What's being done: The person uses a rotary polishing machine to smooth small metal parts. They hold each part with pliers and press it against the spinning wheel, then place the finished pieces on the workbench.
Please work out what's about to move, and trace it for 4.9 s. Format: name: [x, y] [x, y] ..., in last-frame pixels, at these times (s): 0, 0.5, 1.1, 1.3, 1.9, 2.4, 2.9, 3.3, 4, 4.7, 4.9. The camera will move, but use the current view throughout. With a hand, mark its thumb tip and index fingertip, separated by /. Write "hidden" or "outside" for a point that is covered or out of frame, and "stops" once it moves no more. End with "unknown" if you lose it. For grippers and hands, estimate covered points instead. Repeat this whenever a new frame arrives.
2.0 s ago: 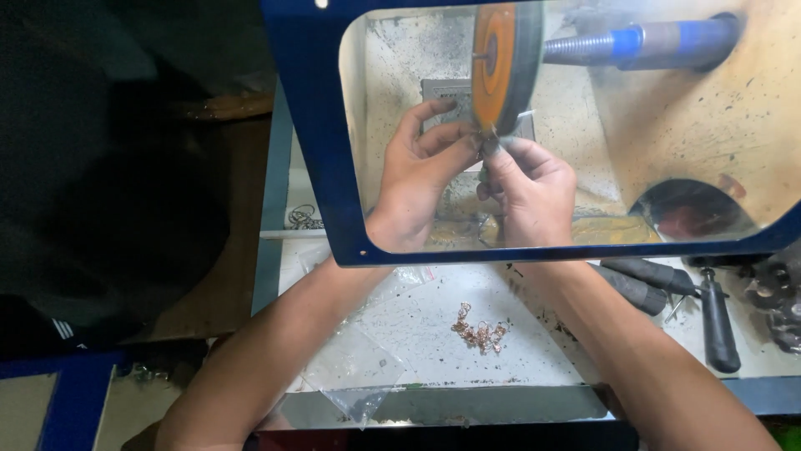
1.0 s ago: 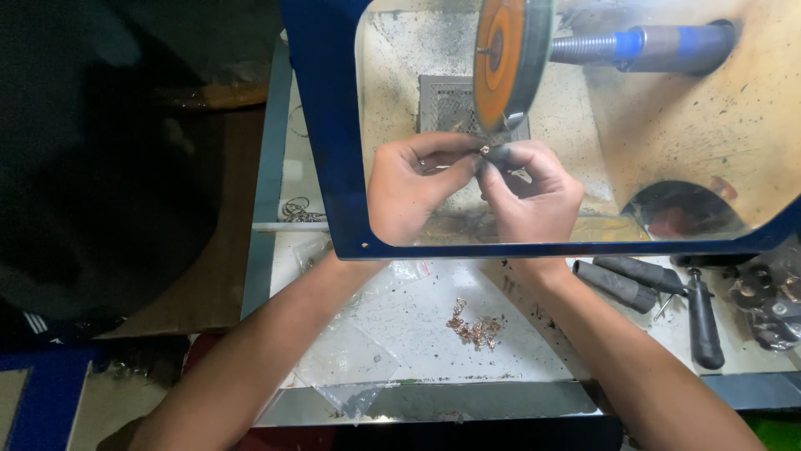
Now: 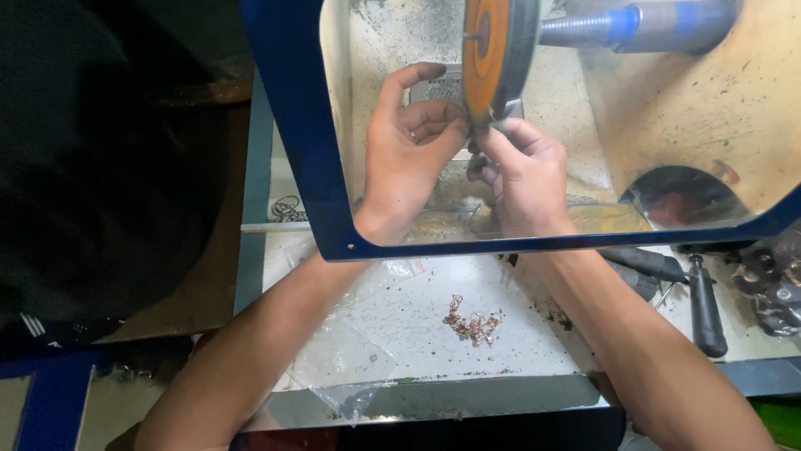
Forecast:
small rose-gold metal ring: [476, 130] [474, 145] [478, 145] [480, 134] [482, 130] [481, 133] [471, 130] [477, 148] [474, 142] [475, 129] [476, 130]
left hand: [466, 123]/[443, 73] [460, 145]/[464, 74] [474, 146]/[444, 89] [475, 132]/[458, 101] [477, 129]/[457, 107] [475, 137]/[456, 87] [460, 128]/[447, 92] [482, 155]/[466, 136] [473, 143]/[457, 117] [478, 126]/[483, 115] [473, 130]/[477, 120]
right hand: [473, 123]/[479, 138] [470, 152]/[474, 137] [474, 151]/[483, 149] [477, 142]/[483, 135] [475, 133]/[487, 130] [483, 139]/[487, 131] [469, 135]/[470, 129] [487, 133]/[488, 126] [473, 147]/[478, 133] [464, 131]/[482, 122] [465, 132]/[479, 124]

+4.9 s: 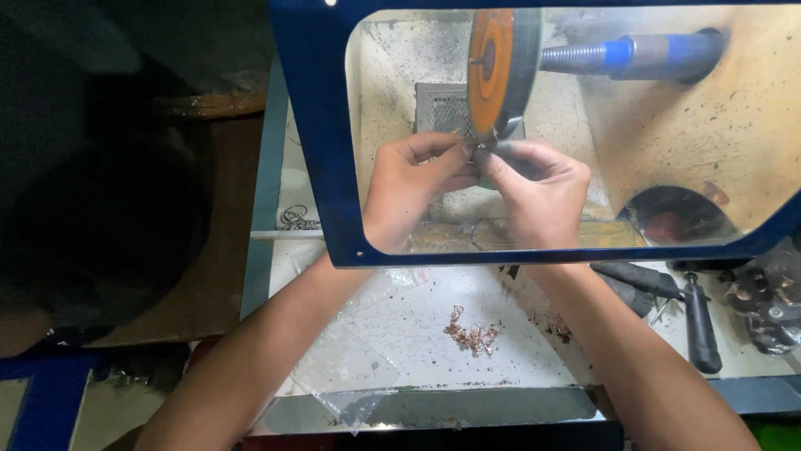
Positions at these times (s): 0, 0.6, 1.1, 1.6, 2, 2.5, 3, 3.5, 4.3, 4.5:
left hand: [477, 148]/[481, 138] [479, 157]/[481, 137] [477, 158]/[482, 141] [482, 165]/[479, 148] [489, 169]/[483, 154] [478, 163]/[472, 138] [475, 169]/[472, 126] [478, 147]/[468, 111] [478, 159]/[461, 114] [474, 158]/[460, 115]
right hand: [469, 149]/[483, 142] [474, 148]/[489, 140] [471, 143]/[491, 135] [490, 155]/[493, 147] [497, 157]/[492, 153] [490, 163]/[485, 158] [482, 165]/[490, 162] [480, 151]/[483, 146] [484, 150]/[480, 147] [480, 143]/[475, 145]

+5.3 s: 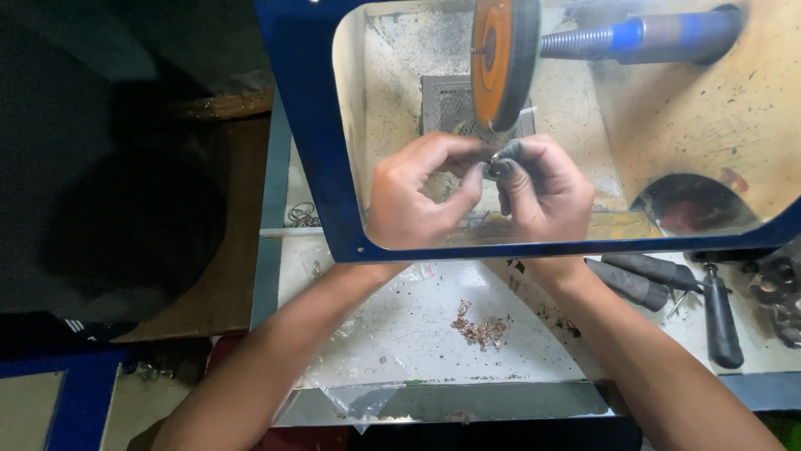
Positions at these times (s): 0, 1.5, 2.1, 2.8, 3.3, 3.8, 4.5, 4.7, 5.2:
small rose-gold metal ring: [493, 160] [490, 150] [484, 135] [512, 162] [543, 356] [614, 323] [618, 304] [622, 308] [604, 317]
left hand: [486, 165]/[489, 149] [491, 158]/[492, 141] [479, 138]/[489, 127] [466, 156]/[473, 146] [444, 144]/[456, 136] [444, 144]/[456, 137] [451, 146]/[461, 142] [441, 131]/[461, 131] [441, 136]/[459, 127]
right hand: [506, 152]/[496, 158] [494, 153]/[497, 148] [490, 140]/[493, 135] [509, 171]/[507, 174] [552, 364]/[546, 353] [614, 317]/[623, 306] [628, 308]/[633, 292] [631, 317]/[642, 297] [613, 326]/[627, 307]

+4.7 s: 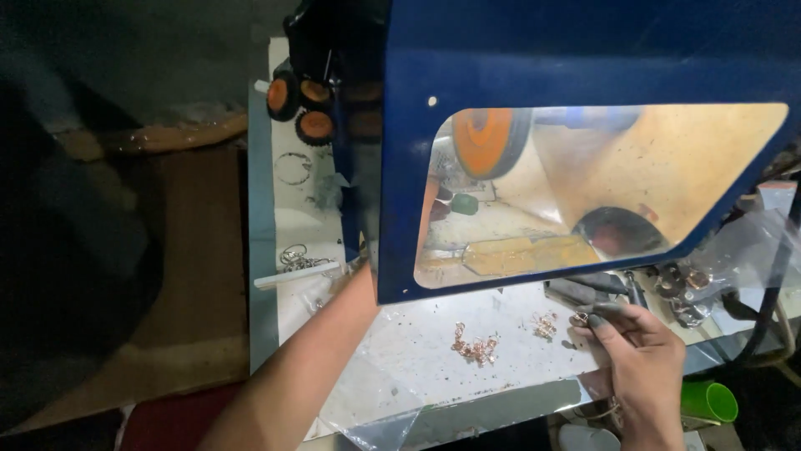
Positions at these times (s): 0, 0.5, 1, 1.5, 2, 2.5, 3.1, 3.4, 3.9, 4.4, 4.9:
left hand: [428, 175]/[443, 173] [429, 180]/[442, 171] [435, 178]/[445, 173] [436, 182]/[448, 179] [438, 182]/[447, 175] [455, 196]/[448, 166] [461, 182]/[433, 161] [467, 178]/[435, 166] [472, 192]/[451, 146] [469, 185]/[438, 142] [466, 183]/[435, 146]
right hand: [591, 324]/[597, 306] [581, 334]/[590, 317] [581, 331]/[592, 309] [500, 318]/[463, 327] [470, 279]/[464, 279] [457, 195]/[477, 167] [456, 180]/[472, 165] [460, 180]/[479, 166] [473, 191]/[525, 177] [467, 180]/[498, 157] [471, 177]/[499, 163]

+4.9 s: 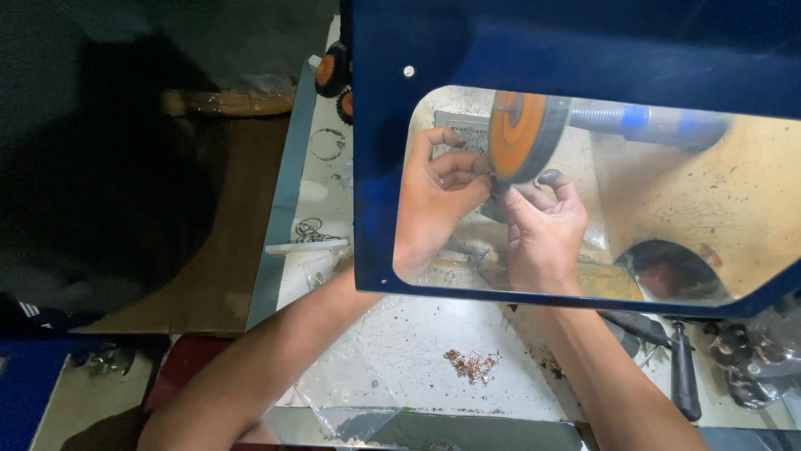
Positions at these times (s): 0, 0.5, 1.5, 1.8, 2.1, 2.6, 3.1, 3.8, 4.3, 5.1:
small rose-gold metal ring: [494, 183] [491, 188] [493, 183] [503, 197] [513, 197] [500, 184] [503, 184] [504, 188] [496, 184] [466, 199]
left hand: [491, 184]/[466, 142] [489, 200]/[465, 139] [489, 183]/[464, 150] [502, 201]/[485, 164] [505, 207]/[485, 157] [500, 187]/[469, 149] [498, 190]/[472, 147] [501, 187]/[466, 153] [497, 182]/[459, 150] [458, 199]/[449, 167]
right hand: [501, 182]/[536, 173] [493, 194]/[543, 190] [492, 179]/[542, 183] [499, 200]/[563, 200] [513, 205]/[572, 200] [500, 191]/[551, 190] [500, 191]/[556, 195] [502, 193]/[538, 186] [499, 183]/[532, 182] [498, 231]/[498, 212]

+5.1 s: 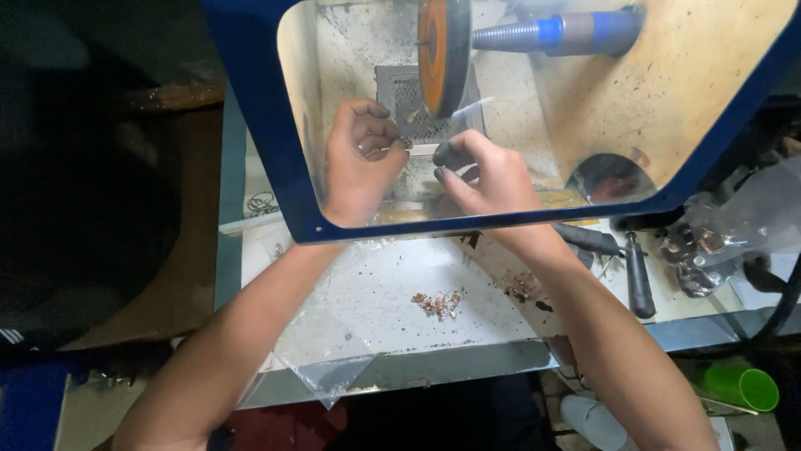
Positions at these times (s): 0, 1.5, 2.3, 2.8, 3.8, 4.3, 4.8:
small rose-gold metal ring: [405, 144] [418, 163] [422, 163] [420, 147] [424, 115] [423, 115] [430, 123]
dark tapered holding stick: [587, 239] [571, 265] [561, 248] [449, 145] [452, 124] [450, 122] [459, 127]
left hand: [398, 146]/[383, 114] [414, 165]/[407, 153] [420, 162]/[409, 152] [414, 147]/[395, 134] [412, 114]/[413, 99] [415, 117]/[410, 97] [419, 123]/[386, 103]
right hand: [442, 171]/[438, 152] [582, 286]/[591, 248] [548, 282]/[572, 274] [424, 160]/[430, 165] [426, 124]/[437, 160] [426, 110]/[439, 152] [435, 122]/[445, 160]

